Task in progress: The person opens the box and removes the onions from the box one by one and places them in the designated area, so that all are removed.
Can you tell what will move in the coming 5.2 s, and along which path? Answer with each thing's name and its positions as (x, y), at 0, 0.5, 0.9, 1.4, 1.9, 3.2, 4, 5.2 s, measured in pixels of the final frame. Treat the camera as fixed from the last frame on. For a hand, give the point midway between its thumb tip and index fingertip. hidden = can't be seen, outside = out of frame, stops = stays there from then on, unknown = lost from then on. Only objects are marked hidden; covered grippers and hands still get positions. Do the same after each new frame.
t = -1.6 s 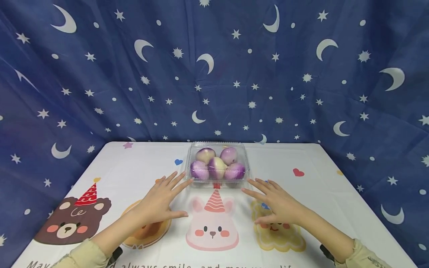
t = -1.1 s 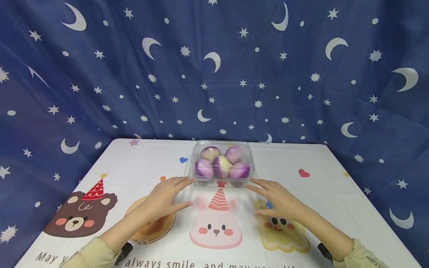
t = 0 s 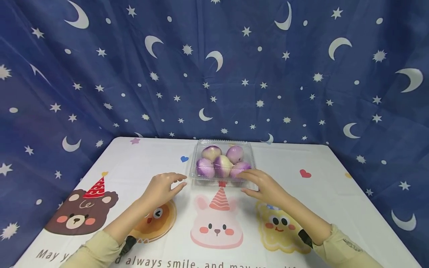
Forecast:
left hand: (186, 181) (185, 178) (186, 172) (190, 172) (191, 172) (190, 174) (217, 194) (243, 177)
right hand: (238, 183) (221, 180) (208, 176) (198, 173) (196, 170) (251, 179) (255, 177) (253, 176)

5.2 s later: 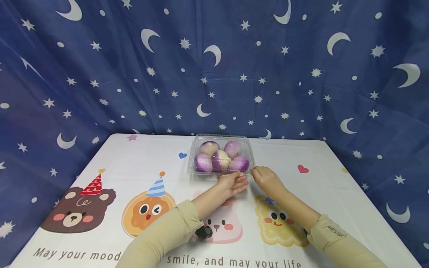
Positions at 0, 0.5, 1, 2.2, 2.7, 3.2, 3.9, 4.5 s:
left hand: (241, 174) (242, 174) (242, 176) (236, 180) (224, 177) (200, 165) (199, 161) (200, 165)
right hand: (252, 172) (254, 170) (253, 162) (254, 152) (256, 149) (256, 145) (257, 136) (258, 132)

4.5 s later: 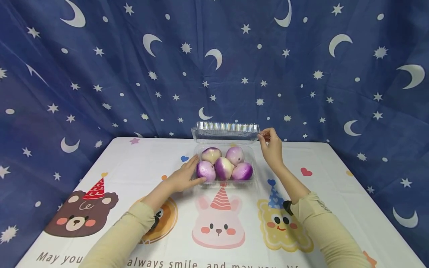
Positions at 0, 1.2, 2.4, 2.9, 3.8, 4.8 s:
clear plastic clamshell box: (225, 157) (228, 163) (229, 172) stops
left hand: (202, 168) (202, 182) unknown
right hand: (259, 135) (258, 142) (254, 152) (255, 153) (256, 153) (249, 175)

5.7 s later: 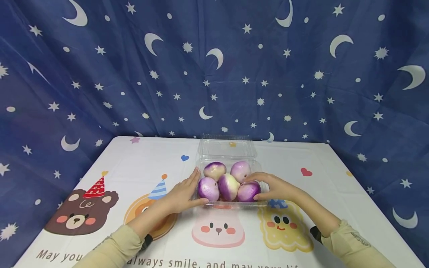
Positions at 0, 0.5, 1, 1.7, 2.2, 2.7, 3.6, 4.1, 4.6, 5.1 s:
purple and white onion: (249, 192) (249, 192) (249, 193) (249, 192) (250, 190) (253, 185) (261, 173) (266, 167) (267, 166) (271, 159)
right hand: (247, 190) (247, 193) (249, 195) (248, 193) (249, 191) (252, 184) (262, 170) (266, 161) (269, 160) (276, 154)

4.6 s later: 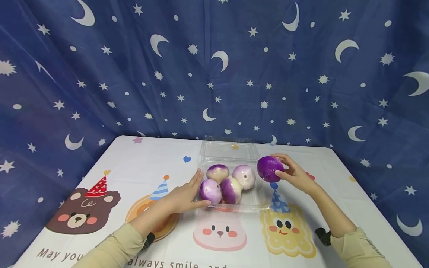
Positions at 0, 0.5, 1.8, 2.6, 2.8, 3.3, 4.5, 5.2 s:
purple and white onion: (270, 169) (274, 162) (273, 158) (270, 161) (271, 161) (274, 163) stops
right hand: (272, 163) (279, 157) (278, 153) (276, 155) (277, 156) (280, 157) (282, 156) (259, 164)

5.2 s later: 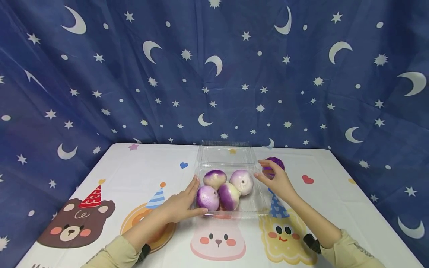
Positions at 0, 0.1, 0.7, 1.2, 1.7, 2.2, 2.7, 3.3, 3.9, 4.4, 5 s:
purple and white onion: (229, 197) (229, 197) (229, 197) (232, 199) (233, 199) (233, 199) (235, 198) (240, 190) (246, 181) (258, 174) (274, 168)
right hand: (256, 169) (253, 171) (239, 180) (235, 187) (234, 193) (233, 197) (234, 195) (242, 186) (246, 177) (257, 171) (273, 167)

